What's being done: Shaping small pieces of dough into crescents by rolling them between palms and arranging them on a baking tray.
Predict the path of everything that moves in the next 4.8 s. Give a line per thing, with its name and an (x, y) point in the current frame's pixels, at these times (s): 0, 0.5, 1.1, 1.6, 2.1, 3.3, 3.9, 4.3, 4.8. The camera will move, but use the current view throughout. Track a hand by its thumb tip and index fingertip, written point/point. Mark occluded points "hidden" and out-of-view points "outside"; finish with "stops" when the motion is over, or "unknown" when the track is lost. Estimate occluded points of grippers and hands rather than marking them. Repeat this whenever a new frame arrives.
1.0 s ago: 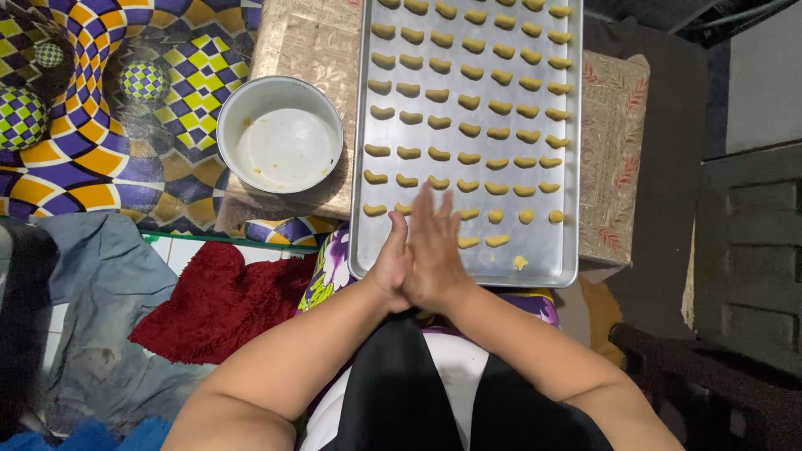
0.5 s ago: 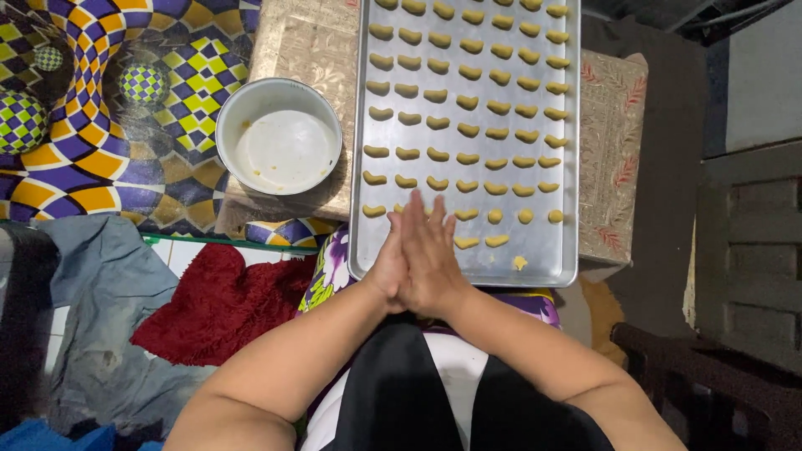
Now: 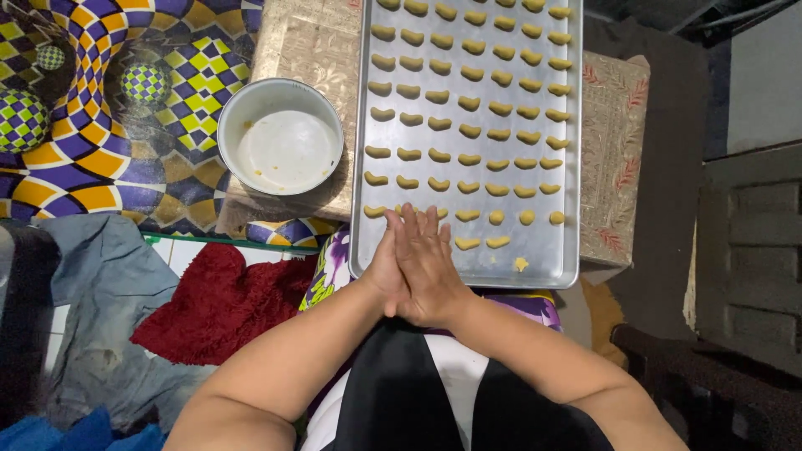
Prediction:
small yellow dough piece: hidden hidden (418, 261) hidden hidden hidden hidden hidden (443, 252)
left hand: (381, 203)/(435, 214) (378, 201)/(436, 210) (384, 205)/(440, 215) (380, 213)/(435, 220) (407, 199)/(453, 205) (415, 215)/(464, 197) (421, 217)/(464, 201) (408, 213)/(450, 206) (389, 203)/(445, 200)
right hand: (391, 294)/(418, 208) (390, 299)/(416, 208) (396, 272)/(426, 191) (386, 283)/(411, 207) (406, 306)/(431, 219) (434, 327)/(465, 219) (461, 256)/(503, 186) (451, 260)/(486, 183) (475, 254)/(482, 199)

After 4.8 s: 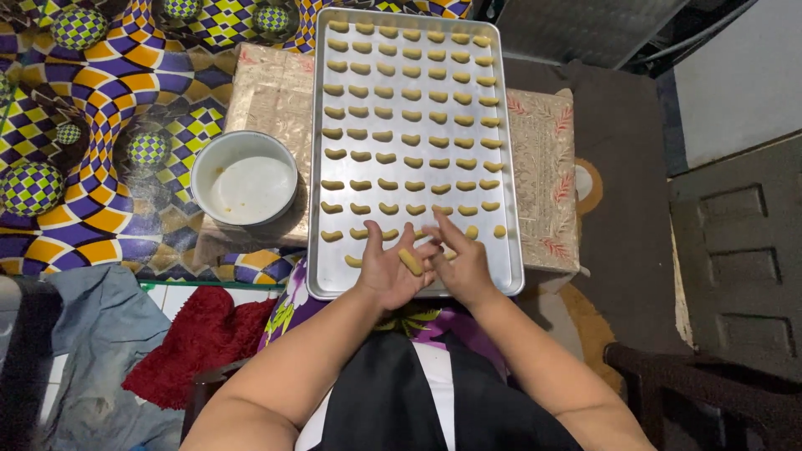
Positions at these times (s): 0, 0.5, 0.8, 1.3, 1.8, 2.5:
small yellow dough piece: (411, 262) (407, 276) (416, 288) (472, 251) stops
left hand: (357, 222)/(410, 217) (370, 220)/(391, 219) (406, 224)/(399, 225) (355, 228)/(363, 232) (342, 231)/(351, 231) (320, 227)/(329, 224)
right hand: (430, 255)/(435, 210) (413, 278)/(410, 267) (420, 284)/(415, 278) (473, 260)/(473, 249) (471, 259)/(467, 245) (476, 261)/(481, 241)

